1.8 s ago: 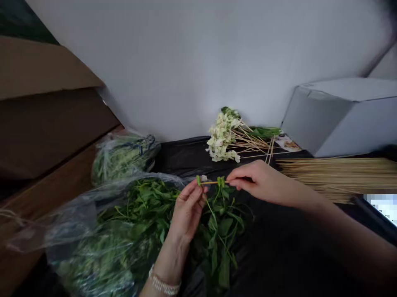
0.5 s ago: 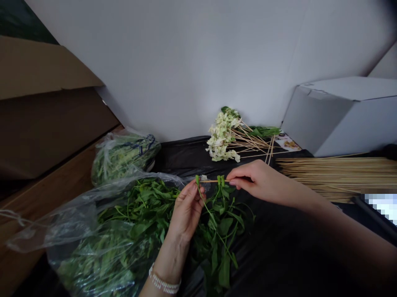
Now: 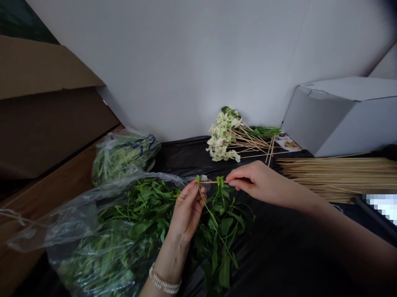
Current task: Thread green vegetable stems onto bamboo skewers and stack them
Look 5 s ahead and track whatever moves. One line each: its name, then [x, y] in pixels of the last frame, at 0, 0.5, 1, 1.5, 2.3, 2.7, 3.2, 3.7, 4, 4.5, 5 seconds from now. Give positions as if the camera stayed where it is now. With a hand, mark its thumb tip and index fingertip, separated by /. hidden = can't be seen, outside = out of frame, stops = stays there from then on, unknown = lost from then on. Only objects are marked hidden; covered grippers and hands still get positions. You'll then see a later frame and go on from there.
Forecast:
bamboo skewer: [214, 182] [215, 183] [215, 185] [237, 152] [226, 160] [222, 168] [213, 182] [213, 184] stops
leafy green stem: [207, 206] [208, 207] [209, 206] [223, 170] hidden hidden hidden hidden hidden hidden hidden
leafy green stem: hidden hidden hidden [189, 192] [217, 197] [206, 201] [199, 197] [197, 198] [197, 198] [198, 198] [200, 200]
left hand: [200, 186]/[197, 180] [201, 187]/[198, 181] [203, 188]/[202, 184] [212, 199]/[215, 196] [215, 198]/[215, 194] [202, 188]/[199, 188] [200, 187]/[199, 180] [196, 185]/[197, 181] [197, 185]/[197, 181] [199, 186]/[197, 184] [202, 187]/[199, 187]
right hand: [232, 183]/[227, 188] [229, 183]/[226, 190] [226, 186]/[229, 195] [243, 157]/[236, 161] [237, 164]/[230, 166] [234, 171]/[228, 175] [226, 183]/[225, 192] [226, 185]/[222, 191] [227, 185]/[220, 190] [226, 186]/[220, 192] [225, 187]/[219, 193]

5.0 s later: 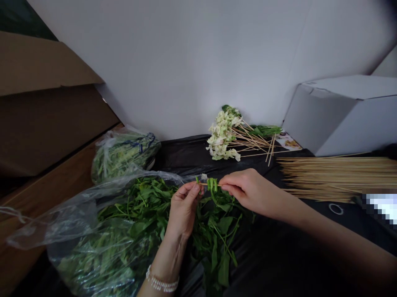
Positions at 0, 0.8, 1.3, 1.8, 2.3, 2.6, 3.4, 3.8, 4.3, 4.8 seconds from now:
bamboo skewer: [212, 185] [232, 151] [227, 155] [227, 155] [228, 155] [220, 167] [213, 181] [213, 181] [212, 185] [211, 186]
leafy green stem: [199, 199] [207, 162] [205, 167] [205, 167] [206, 167] [206, 174] [202, 192] [202, 192] [201, 195] hidden
leafy green stem: hidden hidden [195, 196] [220, 196] [214, 197] [195, 203] [195, 202] [196, 202] [197, 205] [201, 206]
left hand: [201, 186]/[198, 186] [207, 195]/[209, 193] [198, 212]/[199, 211] [214, 197]/[213, 194] [192, 185]/[186, 175] [192, 185]/[187, 184] [194, 184]/[191, 180] [194, 185]/[190, 181] [198, 188]/[197, 183] [203, 188]/[202, 187]
right hand: [224, 186]/[218, 192] [241, 156]/[233, 156] [238, 160]/[231, 162] [238, 161]/[230, 162] [238, 161]/[231, 162] [233, 171]/[226, 173] [226, 183]/[223, 191] [225, 183]/[222, 191] [224, 187]/[222, 195] [221, 188]/[216, 194]

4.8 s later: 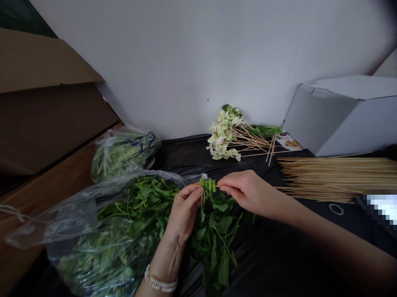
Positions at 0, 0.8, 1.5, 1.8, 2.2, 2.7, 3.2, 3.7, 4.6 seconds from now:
bamboo skewer: [212, 186] [239, 142] [233, 147] [233, 149] [238, 143] [218, 180] [216, 183] stops
leafy green stem: [202, 205] [217, 162] [214, 170] [212, 172] [216, 166] hidden hidden hidden hidden
leafy green stem: hidden hidden hidden [232, 226] [223, 223] [206, 211] [204, 214] stops
left hand: [204, 188]/[202, 187] [244, 225]/[240, 222] [240, 223]/[240, 222] [240, 223]/[241, 223] [231, 207]/[228, 200] [199, 186]/[196, 180] [200, 187]/[195, 182] [201, 188]/[198, 182] [203, 188]/[202, 187]
right hand: [222, 187]/[217, 193] [249, 148]/[242, 149] [244, 153]/[237, 154] [243, 155]/[236, 156] [249, 148]/[241, 148] [233, 181]/[226, 186] [229, 182]/[224, 189] [227, 184]/[223, 191] [225, 187]/[225, 197]

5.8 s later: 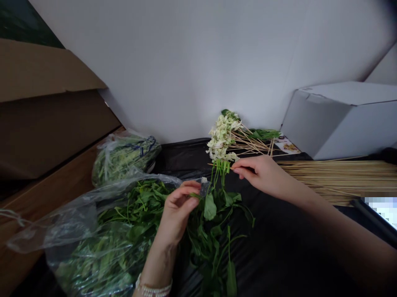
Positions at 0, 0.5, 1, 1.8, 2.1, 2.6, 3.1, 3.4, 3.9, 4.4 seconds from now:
bamboo skewer: [225, 167] [217, 180] [214, 186] [213, 188] [213, 188] [225, 158] [227, 156] [228, 156] [218, 180] [215, 188]
leafy green stem: [208, 204] [198, 202] [201, 205] [202, 207] [203, 207] [208, 176] [209, 177] hidden hidden hidden
leafy green stem: [230, 252] [230, 252] [230, 252] [230, 252] [230, 252] [230, 252] [226, 250] [223, 235] [205, 220] [205, 221]
left hand: [199, 199]/[198, 193] [190, 187]/[188, 182] [193, 187]/[193, 182] [196, 189]/[193, 186] [196, 189]/[193, 186] [198, 188]/[192, 185] [231, 237]/[226, 234] [226, 219]/[224, 217] [193, 189]/[192, 184] [195, 191]/[194, 185]
right hand: [236, 170]/[231, 173] [229, 183]/[224, 188] [225, 187]/[220, 194] [223, 189]/[218, 195] [223, 189]/[218, 194] [237, 165]/[229, 166] [240, 162]/[231, 164] [241, 161]/[233, 163] [234, 180]/[228, 185] [229, 188]/[224, 195]

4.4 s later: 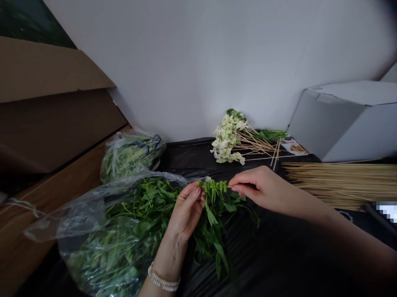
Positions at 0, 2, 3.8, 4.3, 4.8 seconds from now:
bamboo skewer: [220, 186] [226, 150] [284, 149] stops
leafy green stem: [212, 219] [185, 167] hidden hidden hidden
right hand: [235, 187]/[229, 194] [255, 160]/[252, 164] [293, 160]/[296, 154] unknown

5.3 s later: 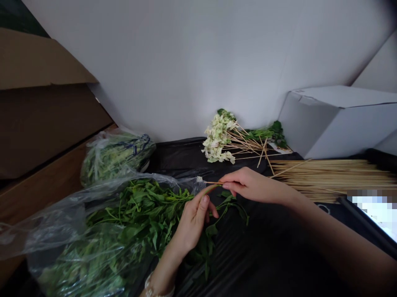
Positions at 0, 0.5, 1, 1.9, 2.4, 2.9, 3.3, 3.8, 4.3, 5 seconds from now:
bamboo skewer: [221, 182] [231, 198] [217, 185] [210, 185] [213, 181] [213, 182] [214, 175] [210, 185] stops
curved leafy green stem: [220, 219] [221, 230] [231, 256] stops
leafy green stem: [221, 206] [221, 206] [215, 203] [206, 198] [214, 202] [218, 203] hidden hidden hidden hidden
leafy green stem: hidden hidden hidden hidden hidden [204, 229] [200, 204] [197, 206] [195, 209] [195, 209]
left hand: [210, 196]/[217, 186] [207, 199]/[208, 201] [209, 211]/[211, 211] [196, 190]/[194, 180] [204, 199]/[209, 198] [198, 229]/[210, 230] [201, 194]/[201, 187] [195, 188]/[196, 183] stops
right hand: [225, 186]/[221, 192] [233, 210]/[234, 215] [222, 180]/[218, 192] [219, 187]/[213, 190] [222, 184]/[213, 185] [222, 184]/[213, 185] [223, 179]/[214, 180] [219, 188]/[212, 190] stops

